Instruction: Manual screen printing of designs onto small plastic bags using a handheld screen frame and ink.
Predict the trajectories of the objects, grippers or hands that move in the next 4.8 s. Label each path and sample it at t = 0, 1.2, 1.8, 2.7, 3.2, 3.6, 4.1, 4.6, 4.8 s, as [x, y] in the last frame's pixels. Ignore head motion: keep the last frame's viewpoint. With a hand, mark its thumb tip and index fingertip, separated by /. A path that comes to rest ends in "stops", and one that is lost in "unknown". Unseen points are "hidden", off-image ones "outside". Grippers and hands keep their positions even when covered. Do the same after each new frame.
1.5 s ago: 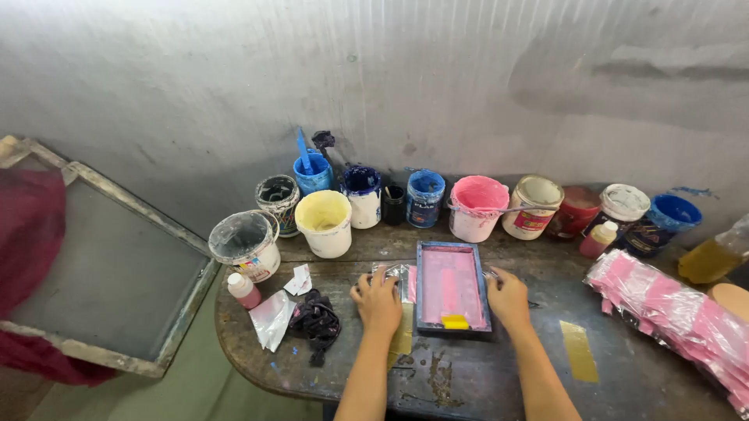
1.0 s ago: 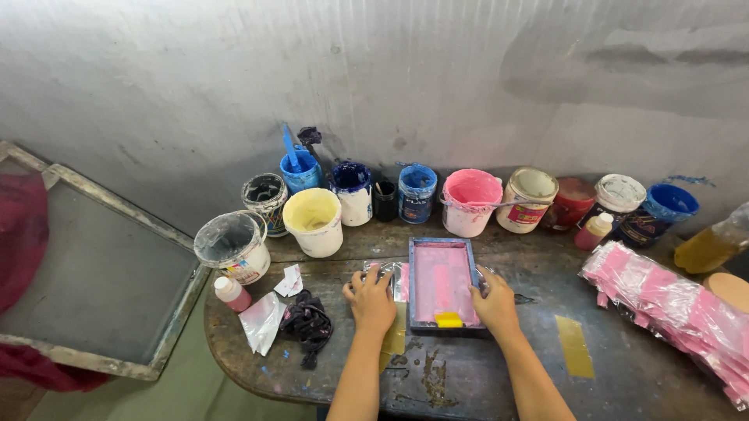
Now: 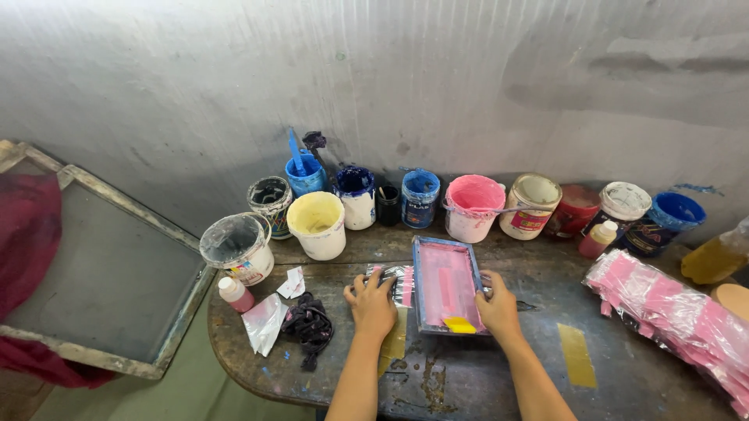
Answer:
small blue screen frame with pink mesh: [448, 287] [494, 285] [499, 287] [450, 288] stops
left hand: [386, 296]/[394, 283] [391, 296]/[397, 288] [389, 294]/[397, 284] [391, 295]/[395, 292] [390, 295]/[395, 292] [391, 295]/[395, 293] [391, 296]/[395, 293] [395, 293]/[398, 287] [418, 297]/[415, 281]
right hand: [479, 293]/[480, 272] [526, 289]/[532, 272] [533, 291]/[535, 275] [479, 290]/[482, 274] [477, 292]/[480, 276] [478, 291]/[480, 276] [482, 291]/[484, 275] [480, 289]/[484, 280] [468, 301]/[466, 292]

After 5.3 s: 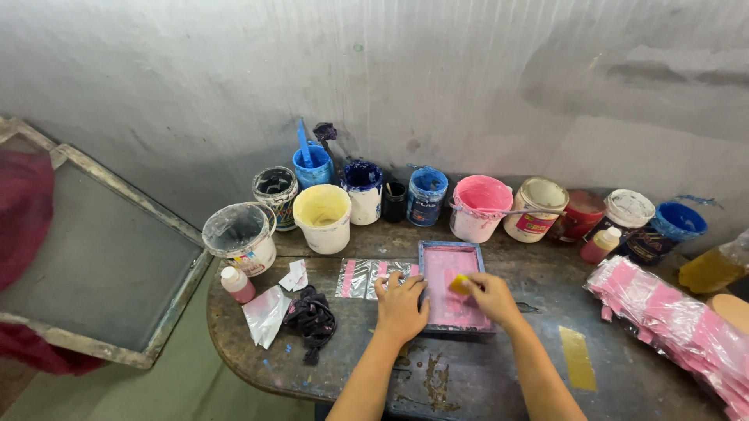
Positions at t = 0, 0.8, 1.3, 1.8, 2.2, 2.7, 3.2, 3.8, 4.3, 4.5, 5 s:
yellow squeegee: [461, 284] [455, 304] [458, 267] [460, 308] [450, 311] [451, 285] [448, 300] [442, 246] [432, 278] [433, 308] [444, 249]
left hand: [428, 298]/[426, 283] [428, 296]/[427, 283] [457, 327]/[423, 282] [458, 333]/[422, 280] [457, 331]/[421, 273] [458, 340]/[424, 273] [459, 335]/[422, 278] [427, 301]/[423, 280] [423, 306]/[423, 278] stops
right hand: [466, 282]/[458, 280] [463, 304]/[450, 312] [462, 271]/[457, 268] [468, 323]/[458, 314] [455, 322]/[446, 321] [454, 286]/[454, 284] [447, 306]/[447, 301] [450, 250]/[445, 248] [439, 285]/[429, 278] [447, 320]/[440, 318] [452, 255]/[445, 252]

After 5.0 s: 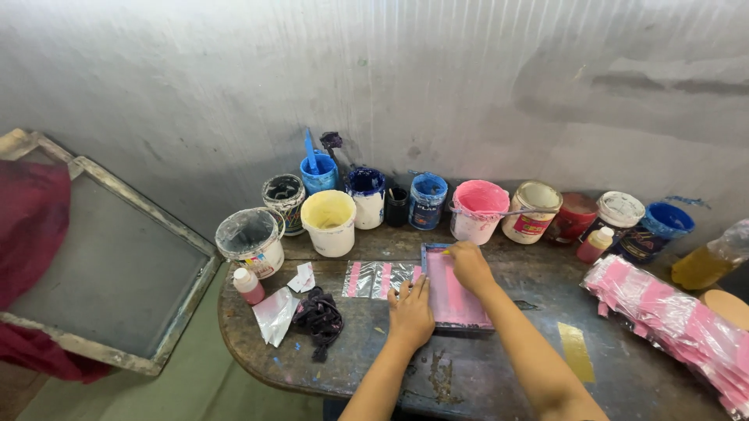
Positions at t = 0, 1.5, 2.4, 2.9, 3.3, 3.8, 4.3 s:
yellow squeegee: [446, 251] [460, 309] [463, 267] [468, 317] [458, 302] [452, 299] [468, 260]
left hand: [425, 306]/[427, 280] [425, 287]/[429, 286] [430, 280]/[432, 274] [425, 279]/[431, 270] [426, 274]/[428, 267] [426, 276]/[431, 272] [443, 287]/[437, 269]
right hand: [454, 257]/[447, 254] [473, 313]/[460, 312] [470, 267]/[462, 267] [479, 323]/[470, 322] [464, 302]/[469, 311] [460, 302]/[449, 295] [473, 265]/[467, 263]

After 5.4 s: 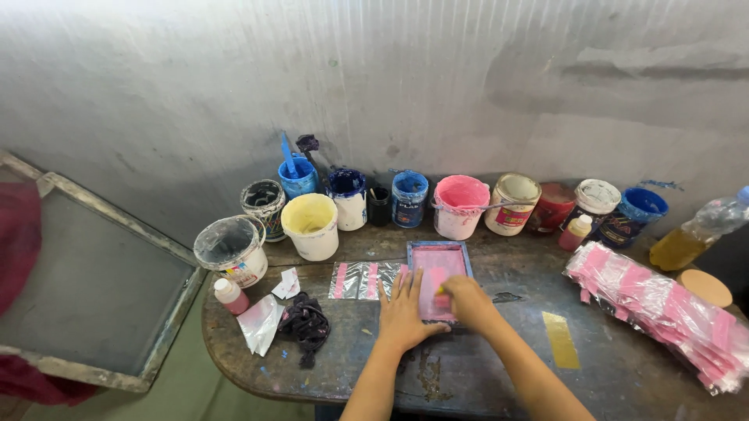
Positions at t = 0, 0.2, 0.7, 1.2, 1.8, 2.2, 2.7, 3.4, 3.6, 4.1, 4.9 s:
yellow squeegee: [441, 290] [434, 257] [437, 304] [428, 262] [426, 302] [440, 278] [438, 286] [449, 259] [451, 296] [451, 254] [449, 309]
right hand: [451, 297]/[440, 296] [444, 262]/[433, 254] [441, 318]/[436, 307] [433, 268]/[424, 265] [416, 330]/[431, 311] [454, 287]/[436, 283] [435, 291]/[443, 294] [452, 260]/[447, 265] [458, 300]/[453, 305] [451, 257]/[452, 257] [457, 317]/[449, 314]

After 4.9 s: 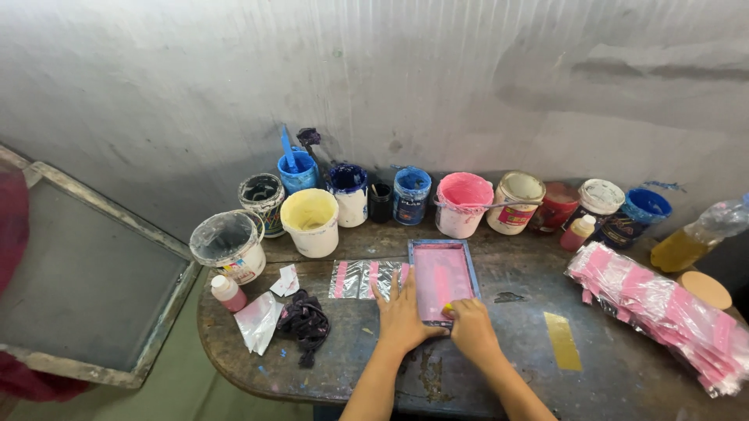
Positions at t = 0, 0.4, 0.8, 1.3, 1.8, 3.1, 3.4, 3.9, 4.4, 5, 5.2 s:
yellow squeegee: [448, 309] [440, 293] [436, 282] [452, 269] [443, 256] [436, 281] [443, 308] [421, 253] [435, 313] [416, 257] [423, 294]
left hand: [450, 333]/[411, 268] [451, 332]/[411, 267] [451, 331]/[411, 268] [452, 332]/[414, 269] [410, 271]/[409, 253] [413, 272]/[410, 252] [412, 269]/[409, 249] [413, 272]/[410, 253] [412, 272]/[411, 255] stops
right hand: [456, 317]/[448, 314] [444, 292]/[443, 298] [446, 288]/[433, 279] [459, 273]/[450, 269] [447, 256]/[441, 254] [447, 286]/[436, 280] [458, 316]/[445, 314] [427, 256]/[420, 253] [450, 315]/[435, 314] [421, 261]/[415, 260] [435, 295]/[425, 298]

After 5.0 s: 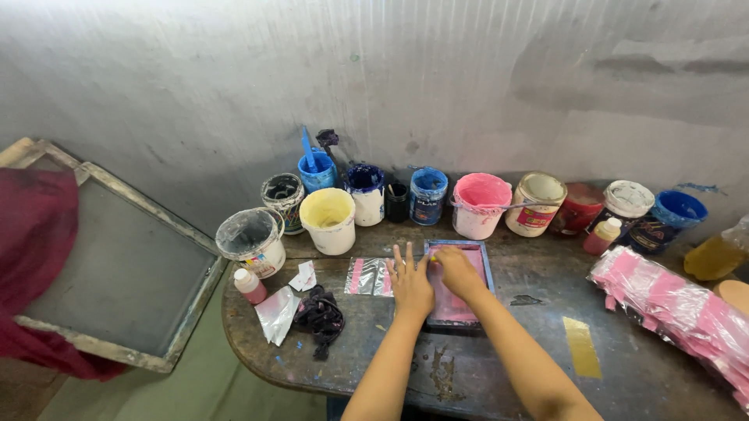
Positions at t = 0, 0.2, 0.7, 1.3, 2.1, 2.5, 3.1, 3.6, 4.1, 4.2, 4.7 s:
yellow squeegee: [434, 258] [440, 295] [454, 255] [462, 313] [467, 267] [473, 311] [468, 259] [469, 308] [455, 260] [452, 270] [468, 276]
left hand: [422, 273]/[429, 258] [425, 275]/[430, 259] [425, 273]/[428, 257] [425, 275]/[429, 250] [460, 323]/[430, 286] stops
right hand: [439, 262]/[433, 261] [452, 297]/[442, 300] [463, 258]/[452, 255] [483, 324]/[465, 316] [470, 270]/[465, 272] [490, 317]/[472, 318] [470, 263]/[467, 266] [479, 320]/[467, 316] [465, 266]/[454, 260] [456, 274]/[449, 267] [472, 286]/[465, 278]

